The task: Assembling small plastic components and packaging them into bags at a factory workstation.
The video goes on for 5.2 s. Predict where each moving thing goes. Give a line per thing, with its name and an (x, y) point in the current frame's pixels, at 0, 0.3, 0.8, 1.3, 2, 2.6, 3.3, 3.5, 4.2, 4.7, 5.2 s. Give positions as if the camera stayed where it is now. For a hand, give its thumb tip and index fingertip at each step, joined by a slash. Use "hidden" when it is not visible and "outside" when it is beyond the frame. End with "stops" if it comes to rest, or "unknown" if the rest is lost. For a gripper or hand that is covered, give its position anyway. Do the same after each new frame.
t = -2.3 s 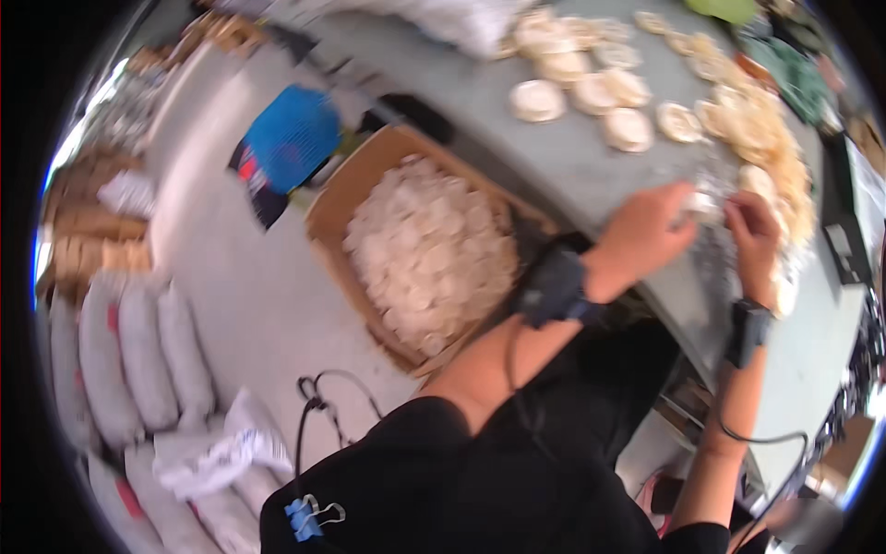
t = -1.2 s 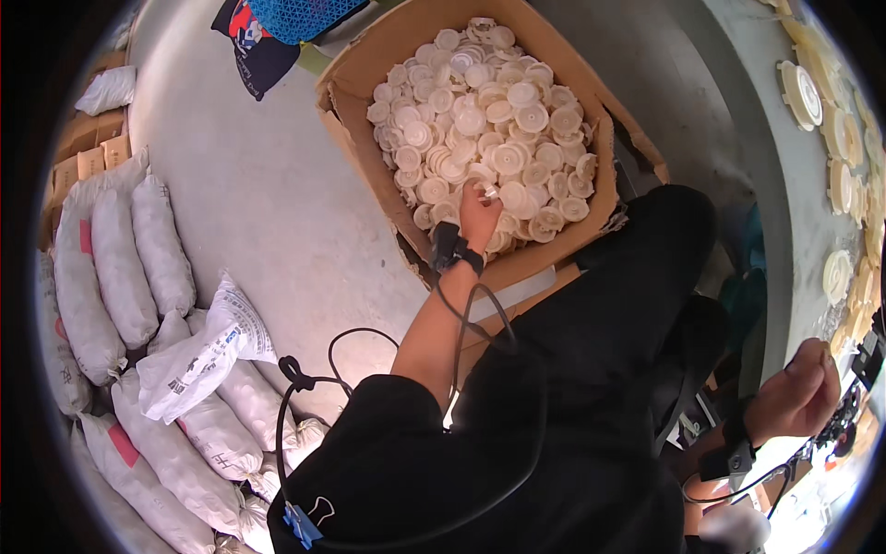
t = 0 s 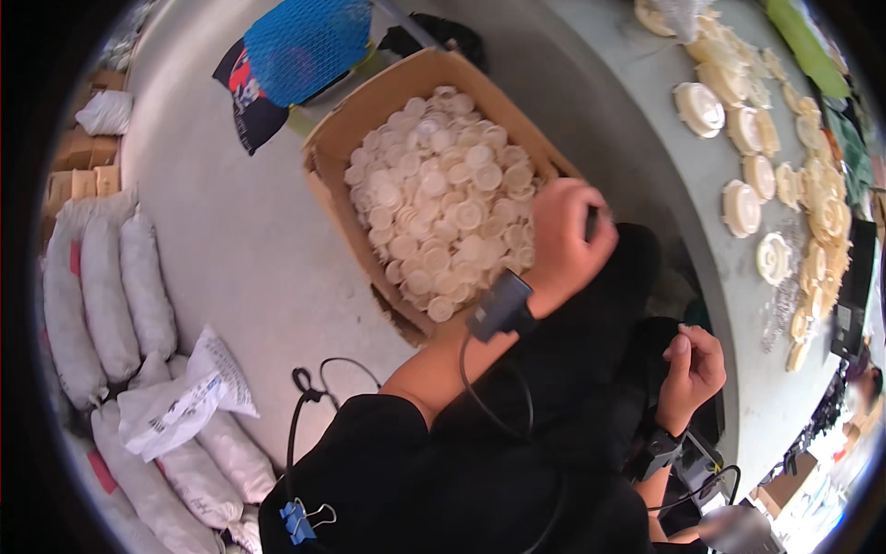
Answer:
cream round plastic cap: hidden hidden hidden hidden (466, 258) (624, 140) hidden hidden hidden hidden hidden
cream round plastic cap: hidden hidden hidden hidden hidden hidden hidden hidden (519, 116) (722, 108) hidden
left hand: (600, 221)/(593, 197) (468, 236)/(455, 214) (451, 215)/(467, 217) (464, 246)/(455, 250) (464, 266)/(457, 250) (593, 125)/(606, 90) (516, 167)/(511, 161) (499, 216)/(499, 201) (530, 143)/(505, 97) (727, 107)/(748, 82) (489, 195)/(489, 179)
right hand: (680, 336)/(682, 330) (623, 319)/(624, 312) (611, 311)/(612, 304) (607, 312)/(609, 304) (602, 311)/(605, 303) (620, 323)/(624, 315) (632, 331)/(636, 322) (598, 329)/(602, 319) (574, 316)/(576, 308) (575, 322)/(576, 314) (576, 314)/(577, 307)

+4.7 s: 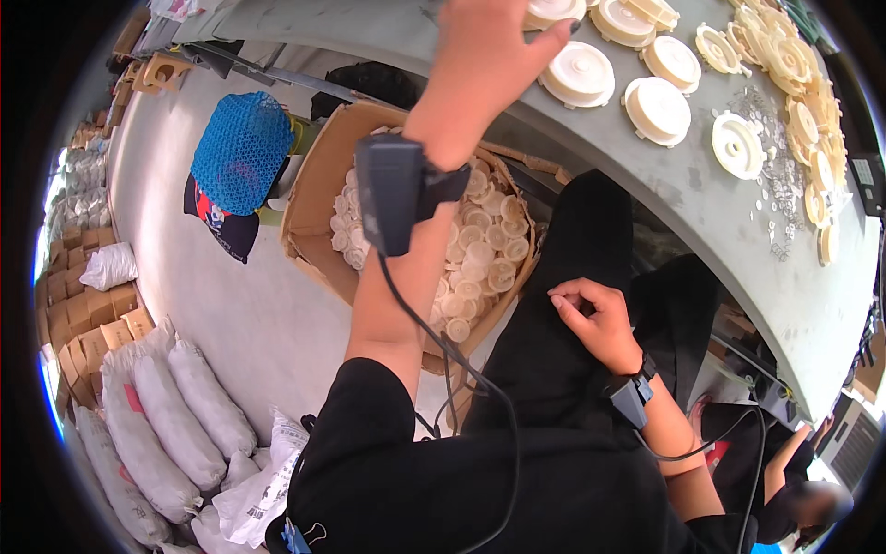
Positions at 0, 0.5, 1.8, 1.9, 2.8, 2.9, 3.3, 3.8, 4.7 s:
left hand: (563, 4)/outside (457, 205)/(451, 190) (450, 202)/(448, 188) (474, 228)/(469, 211) (502, 246)/(504, 237) (491, 241)/(491, 232) (497, 287)/(501, 273) (496, 292)/(501, 273) (506, 284)/(509, 265)

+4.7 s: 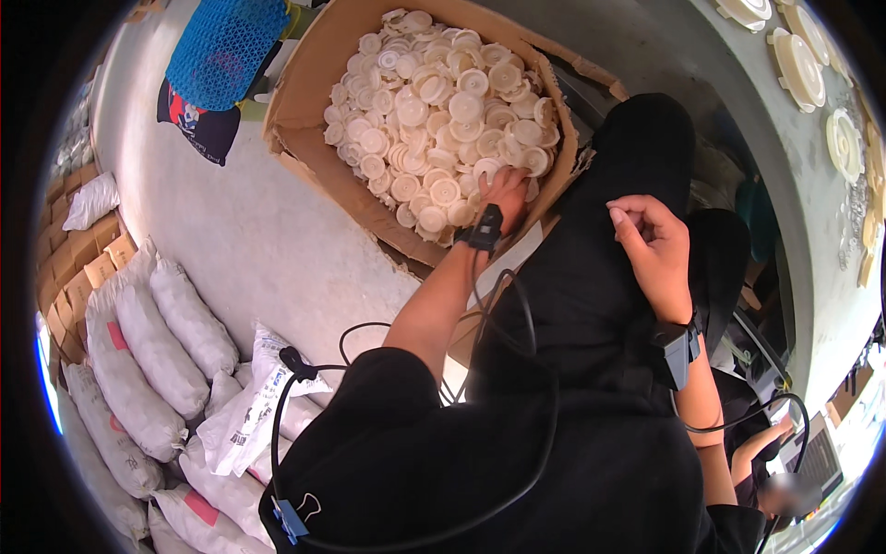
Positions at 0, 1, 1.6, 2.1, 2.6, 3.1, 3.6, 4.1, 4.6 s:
left hand: (522, 198)/(526, 177) (516, 205)/(516, 187) (475, 202)/(463, 185) (467, 184)/(444, 153) (459, 172)/(449, 163) (444, 184)/(428, 186) (408, 183)/(387, 168) (381, 175)/(391, 173) (389, 150)/(375, 139)

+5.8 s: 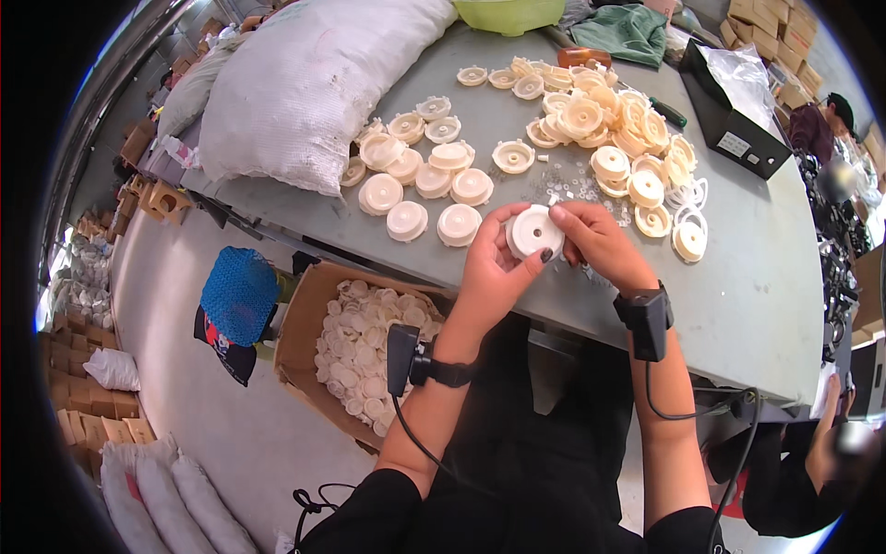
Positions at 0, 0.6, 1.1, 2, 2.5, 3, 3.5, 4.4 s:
white round plastic cap with center hole: (534, 233) (559, 271) (535, 249) (505, 234) (521, 240) stops
left hand: (545, 252)/(529, 206) (572, 296)/(555, 248) (535, 251)/(530, 224) (483, 219)/(507, 208) (509, 230)/(524, 214) (522, 242)/(526, 216) (522, 237)/(512, 211) (521, 242)/(508, 212)
right hand: (559, 209)/(553, 233) (594, 221)/(596, 209) (596, 191)/(599, 184) (550, 224)/(549, 211) (536, 251)/(530, 241) (539, 252)/(534, 246) (544, 248)/(549, 241) (543, 247)/(539, 240)

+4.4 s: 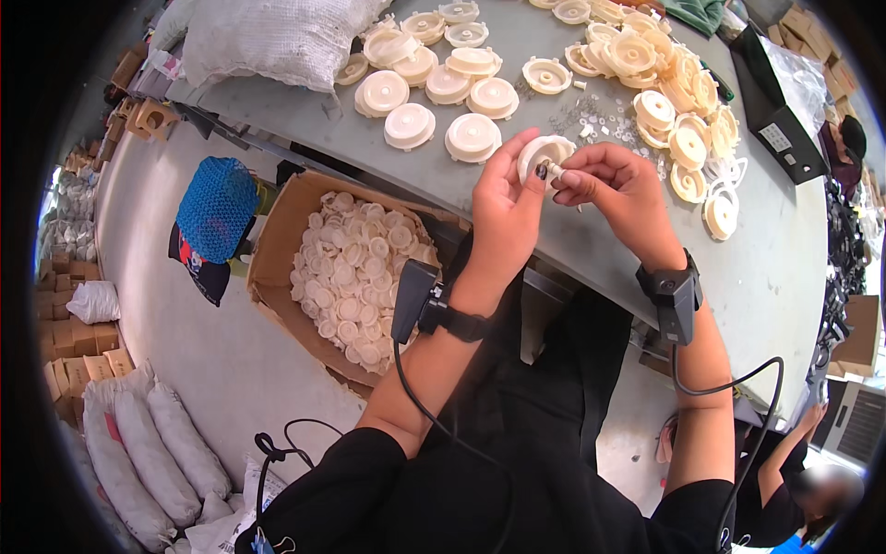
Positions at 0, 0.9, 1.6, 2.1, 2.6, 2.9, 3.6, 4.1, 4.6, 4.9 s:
white round plastic cap with center hole: (545, 163) (553, 170) (569, 160) (538, 141) (548, 146) (548, 224) (540, 282) (508, 186) (464, 77) (447, 39)
left hand: (544, 168)/(532, 131) (570, 181)/(559, 140) (570, 160)/(570, 142) (537, 139)/(542, 122) (543, 146)/(550, 115) (529, 205)/(553, 159) (544, 285)/(552, 226) (505, 188)/(515, 145) (487, 67)/(487, 30) (740, 491)/(761, 503)
right hand: (570, 179)/(565, 170) (566, 177)/(564, 171) (579, 162)/(583, 157) (642, 186)/(639, 182) (629, 197)/(628, 186) (600, 213)/(606, 200) (576, 288)/(583, 276) (648, 210)/(649, 206) (686, 171)/(687, 174) (692, 167)/(692, 168)

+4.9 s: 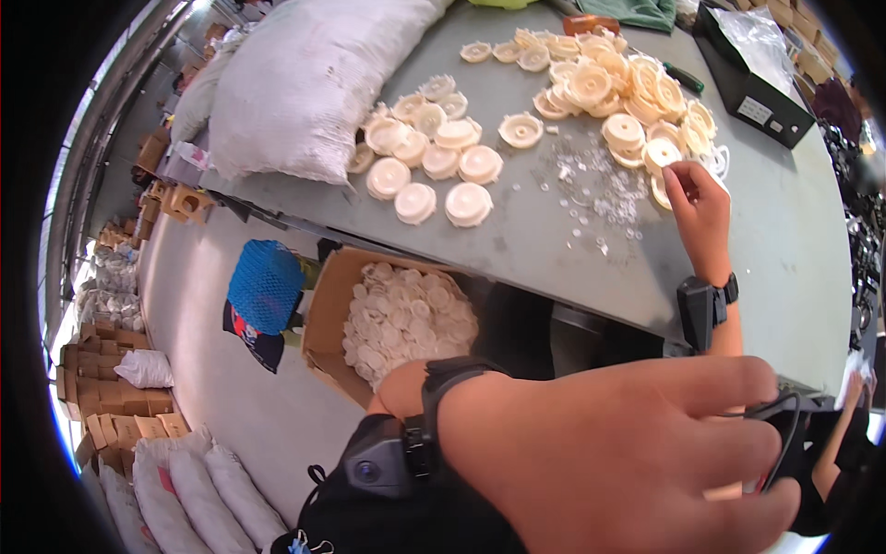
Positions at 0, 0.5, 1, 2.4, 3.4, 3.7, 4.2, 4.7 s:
beige round plastic cap with center hole: (663, 191) (663, 191) (657, 192) (530, 197) (546, 200) (562, 206) (573, 204) (542, 196)
left hand: (701, 474)/(727, 485) (646, 434)/(650, 441) (574, 219)/(577, 213) (515, 206)/(517, 173) (519, 187)/(557, 172) (526, 189)/(571, 179) (567, 205)/(567, 178) (540, 200)/(542, 171)
right hand: (661, 175)/(663, 175) (693, 166)/(692, 165) (654, 202)/(664, 196) (630, 191)/(630, 183) (601, 209)/(591, 194) (585, 224)/(574, 205) (594, 212)/(587, 200) (635, 182)/(635, 179)

